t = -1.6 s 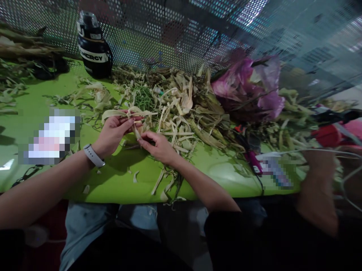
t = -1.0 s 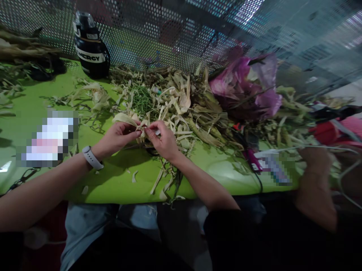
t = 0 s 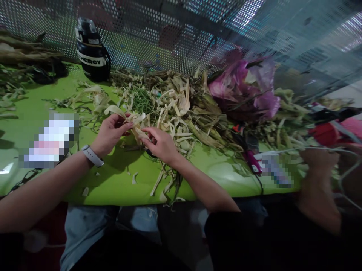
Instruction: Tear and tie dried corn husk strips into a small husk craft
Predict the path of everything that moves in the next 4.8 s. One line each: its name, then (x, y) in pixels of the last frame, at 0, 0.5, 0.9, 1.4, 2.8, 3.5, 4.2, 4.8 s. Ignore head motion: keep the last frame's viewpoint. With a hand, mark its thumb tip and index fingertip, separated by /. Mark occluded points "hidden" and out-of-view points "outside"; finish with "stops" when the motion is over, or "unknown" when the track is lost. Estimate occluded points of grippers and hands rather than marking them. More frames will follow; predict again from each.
pale knotted corn husk craft: (134, 123) (142, 131) (144, 130) (143, 129) (134, 122) (141, 134) (140, 126) (140, 132)
left hand: (136, 124)/(132, 119) (143, 145)/(141, 143) (140, 133)/(140, 126) (143, 135)/(140, 130) (132, 122)/(131, 118) (139, 136)/(140, 137) (136, 124)/(130, 124) (142, 131)/(135, 131)
right hand: (141, 139)/(141, 131) (146, 133)/(145, 135) (149, 130)/(149, 132) (149, 131)/(148, 131) (142, 136)/(141, 137) (147, 132)/(147, 133) (150, 130)/(159, 110) (152, 131)/(155, 129)

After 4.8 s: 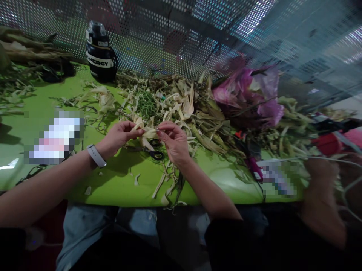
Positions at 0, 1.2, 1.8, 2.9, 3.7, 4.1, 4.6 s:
left hand: (147, 132)/(140, 132) (148, 140)/(140, 134) (149, 141)/(141, 135) (146, 142)/(141, 134) (147, 140)/(144, 121) (148, 146)/(148, 122) (150, 149)/(151, 132)
right hand: (158, 132)/(160, 131) (149, 136)/(153, 131) (150, 135)/(152, 125) (148, 143)/(150, 130) (152, 138)/(157, 121) (151, 140)/(155, 125) (149, 139)/(150, 138)

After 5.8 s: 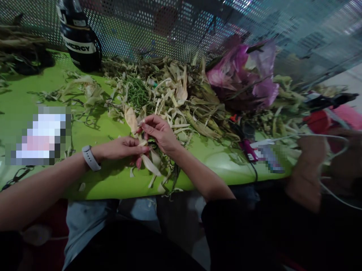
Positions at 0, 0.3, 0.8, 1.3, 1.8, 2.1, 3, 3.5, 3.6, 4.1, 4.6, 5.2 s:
pale knotted corn husk craft: (139, 139) (138, 139) (138, 130) (137, 125) (134, 119) (130, 118) (132, 122) (136, 133) (137, 138) (141, 143) (138, 135) (142, 137)
left hand: (149, 150)/(144, 163) (150, 154)/(138, 167) (143, 134)/(136, 143) (140, 128)/(136, 137) (139, 124)/(144, 120) (136, 119)/(143, 121) (136, 122)/(131, 135) (143, 132)/(133, 149) (146, 141)/(133, 157) (154, 157)/(137, 172) (144, 130)/(141, 142) (148, 141)/(143, 149)
right hand: (143, 125)/(143, 126) (144, 126)/(142, 121) (144, 122)/(148, 128) (156, 115)/(158, 114) (131, 137)/(132, 138) (130, 145)/(136, 147) (142, 126)/(150, 133) (158, 112)/(152, 116) (147, 122)/(139, 127) (136, 132)/(136, 135) (146, 134)/(151, 142) (150, 126)/(155, 134)

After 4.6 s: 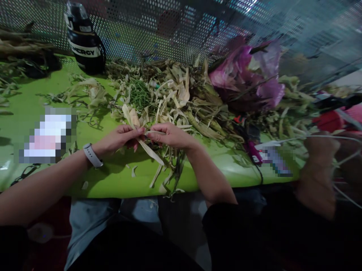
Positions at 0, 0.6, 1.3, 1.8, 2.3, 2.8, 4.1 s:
pale knotted corn husk craft: (140, 135) (143, 137) (136, 123) (134, 121) (136, 123) (138, 133) (139, 131)
left hand: (146, 130)/(143, 142) (149, 141)/(145, 148) (141, 124)/(143, 121) (137, 120)/(138, 119) (139, 121)/(136, 122) (148, 146)/(149, 145) (144, 137)/(136, 143)
right hand: (147, 134)/(153, 143) (151, 126)/(156, 134) (135, 139)/(140, 145) (141, 135)/(145, 142) (141, 133)/(146, 144) (139, 133)/(134, 129) (144, 124)/(148, 129)

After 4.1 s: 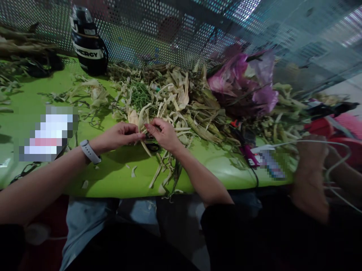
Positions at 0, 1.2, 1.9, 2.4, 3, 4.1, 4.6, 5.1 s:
pale knotted corn husk craft: (141, 132) (138, 124) (137, 123) (132, 122) (137, 122) (142, 135) (143, 135) (137, 128)
left hand: (146, 137)/(137, 143) (138, 123)/(139, 127) (142, 124)/(142, 124) (137, 118)/(136, 122) (140, 123)/(139, 126) (148, 142)/(141, 150) (149, 140)/(143, 148) (142, 126)/(137, 134)
right hand: (146, 125)/(149, 130) (148, 123)/(149, 126) (137, 137)/(136, 139) (137, 135)/(141, 140) (142, 131)/(141, 133) (147, 126)/(146, 127) (146, 122)/(146, 130) (143, 132)/(147, 135)

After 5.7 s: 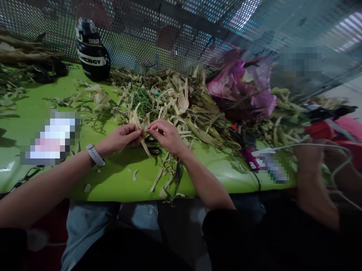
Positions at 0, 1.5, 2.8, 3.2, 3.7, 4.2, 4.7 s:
pale knotted corn husk craft: (141, 133) (139, 131) (131, 123) (133, 128) (134, 129) (139, 126) (137, 127)
left hand: (145, 133)/(139, 139) (143, 127)/(138, 135) (137, 123)/(134, 123) (143, 134)/(141, 130) (141, 136)/(142, 132) (144, 134)/(144, 130) (139, 128)/(136, 128)
right hand: (148, 131)/(150, 135) (145, 136)/(148, 140) (142, 134)/(142, 136) (142, 135)/(140, 134) (144, 133)/(146, 134) (146, 129)/(149, 128) (143, 137)/(141, 137)

